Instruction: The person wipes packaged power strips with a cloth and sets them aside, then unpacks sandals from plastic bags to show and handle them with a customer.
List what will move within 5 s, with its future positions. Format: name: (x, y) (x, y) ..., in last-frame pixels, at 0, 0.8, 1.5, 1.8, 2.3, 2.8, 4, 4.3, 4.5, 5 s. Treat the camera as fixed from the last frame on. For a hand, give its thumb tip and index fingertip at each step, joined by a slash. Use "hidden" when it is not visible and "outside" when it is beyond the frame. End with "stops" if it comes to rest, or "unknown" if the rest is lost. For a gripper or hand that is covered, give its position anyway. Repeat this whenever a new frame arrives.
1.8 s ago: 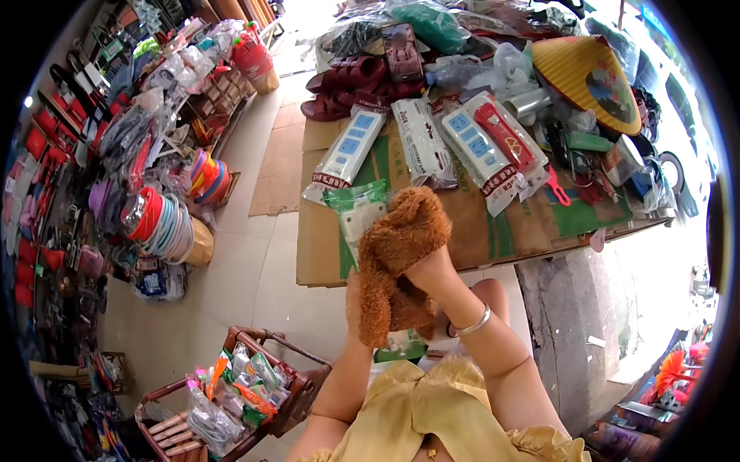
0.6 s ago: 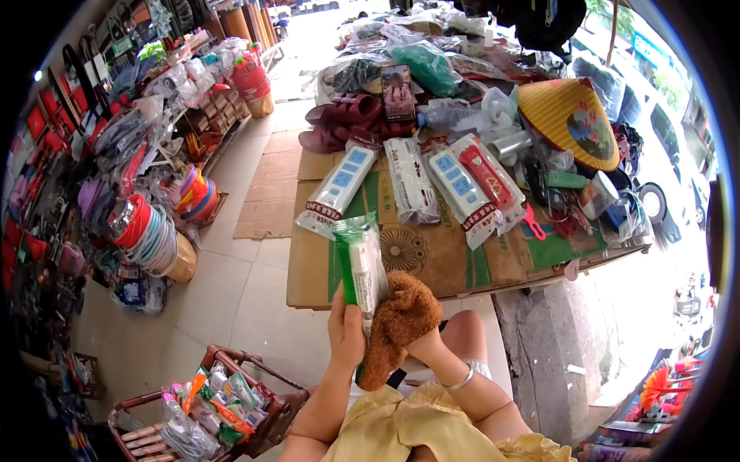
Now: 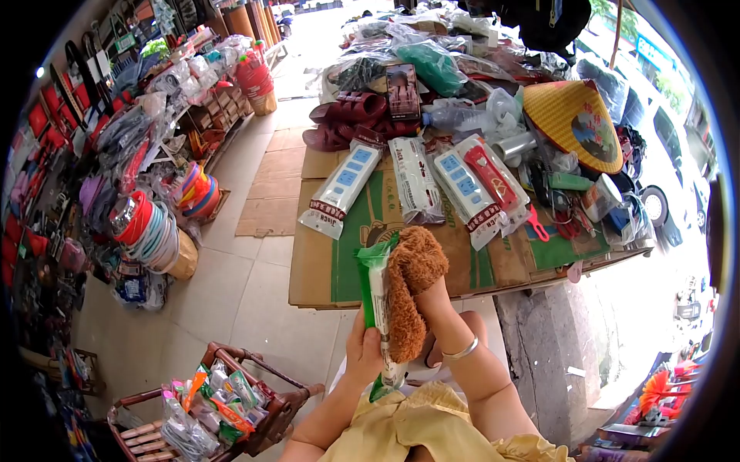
brown fluffy cloth: (410, 281) (403, 291) (391, 332) (396, 326) (387, 280) (396, 307) (376, 330) (368, 301) (367, 300) (393, 306)
power strip in green packaging: (379, 310) (370, 297) (322, 267) (318, 276) (356, 275) (361, 346) (270, 256) (276, 254) (262, 256) (235, 262)
left hand: (372, 327)/(373, 301) (363, 316)/(362, 289) (307, 266)/(334, 250) (297, 266)/(331, 248) (353, 297)/(367, 281) (354, 349)/(369, 329) (267, 234)/(292, 219) (268, 254)/(286, 230) (253, 260)/(273, 234) (218, 260)/(237, 238)
right hand: (394, 267)/(391, 251) (384, 279)/(384, 261) (365, 341)/(369, 300) (376, 332)/(384, 293) (376, 256)/(385, 229) (381, 291)/(369, 282) (353, 346)/(353, 301) (341, 315)/(339, 291) (346, 310)/(347, 283) (379, 296)/(375, 275)

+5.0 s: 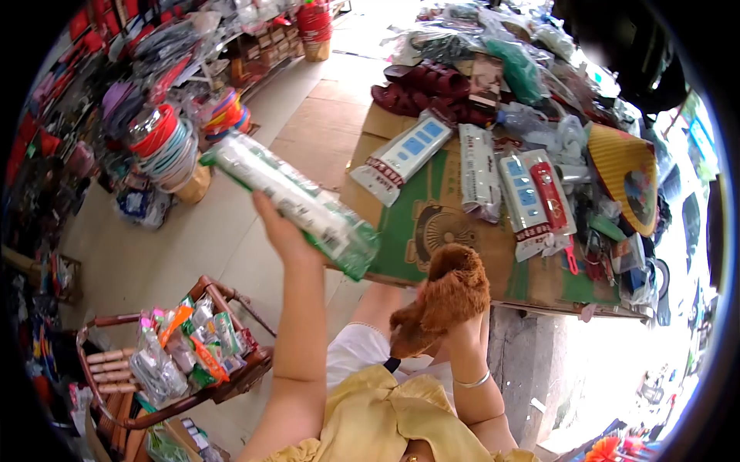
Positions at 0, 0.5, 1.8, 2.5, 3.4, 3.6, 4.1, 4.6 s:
brown fluffy cloth: (446, 296) (430, 272) hidden hidden hidden hidden hidden (431, 229)
power strip in green packaging: (293, 202) (335, 220) (139, 380) hidden (130, 366) stops
power strip in white printed packaging: (480, 172) (480, 172) (480, 172) (480, 172) (482, 172) (482, 171) (447, 219) hidden
left hand: (258, 193)/(286, 174) (333, 232)/(323, 197) (122, 370)/(120, 368) (120, 343)/(114, 340) (488, 211)/(487, 177) (485, 216)/(492, 198) (418, 272)/(429, 265) (398, 271)/(400, 266)
right hand: (437, 282)/(433, 257) (418, 257)/(429, 242) unknown

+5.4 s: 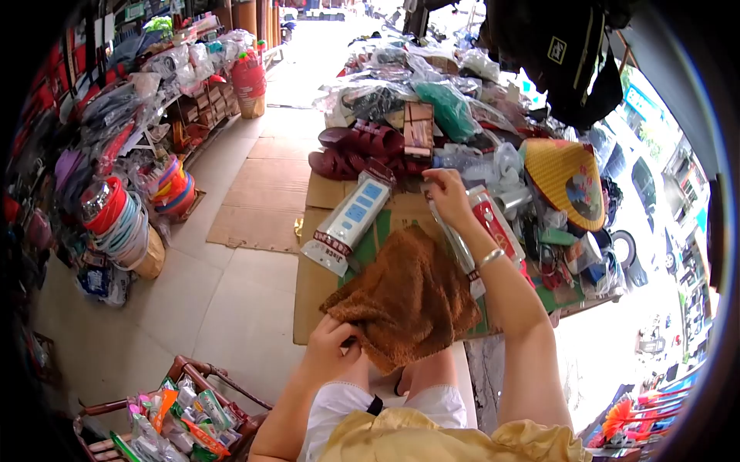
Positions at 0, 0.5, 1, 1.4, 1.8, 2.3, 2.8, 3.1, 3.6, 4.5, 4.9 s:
brown fluffy cloth: (405, 297) (405, 297) (405, 297) (406, 317) (398, 296) (398, 296) (399, 297) (400, 298) (398, 296) (405, 293) (405, 293)
power strip in white printed packaging: hidden hidden hidden (397, 254) hidden hidden hidden hidden hidden (398, 232) (398, 232)
right hand: (434, 184)/(427, 175) (429, 146)/(424, 138) (403, 223)/(399, 191) (380, 344)/(373, 311) (390, 275)/(394, 246) unknown

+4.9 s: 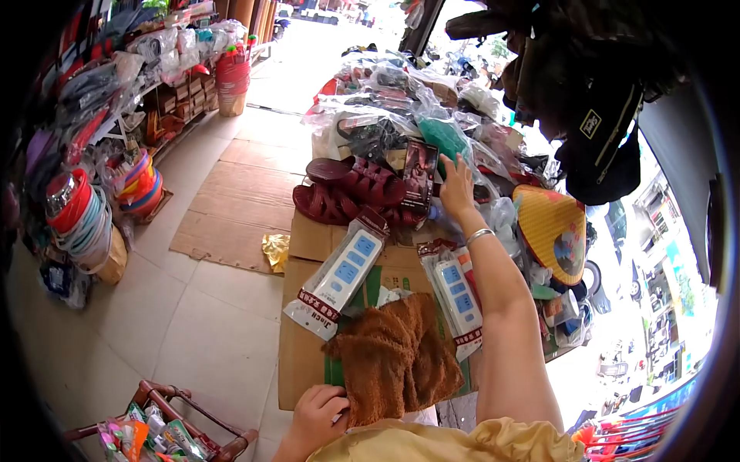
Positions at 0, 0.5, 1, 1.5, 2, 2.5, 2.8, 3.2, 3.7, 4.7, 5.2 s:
right hand: (449, 180)/(442, 157) (449, 178)/(441, 152) (449, 177)/(443, 151) (448, 187)/(439, 163) (445, 188)/(439, 168) (438, 182)/(429, 158) (451, 202)/(444, 177) (404, 349)/(404, 314) (386, 390)/(392, 354) unknown

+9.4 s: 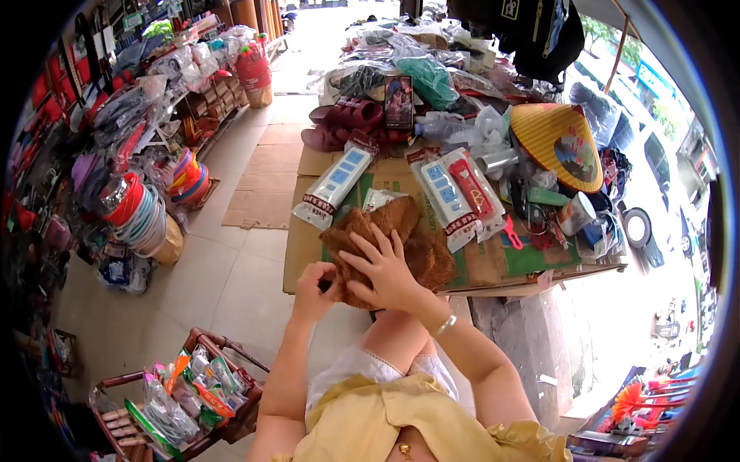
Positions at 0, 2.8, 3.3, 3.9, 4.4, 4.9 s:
brown fluffy cloth: (387, 252) hidden (377, 255) (415, 232) (482, 275) (414, 292)
power strip in white printed packaging: (379, 202) (350, 270) (372, 216) (367, 238) (388, 228) (360, 280)

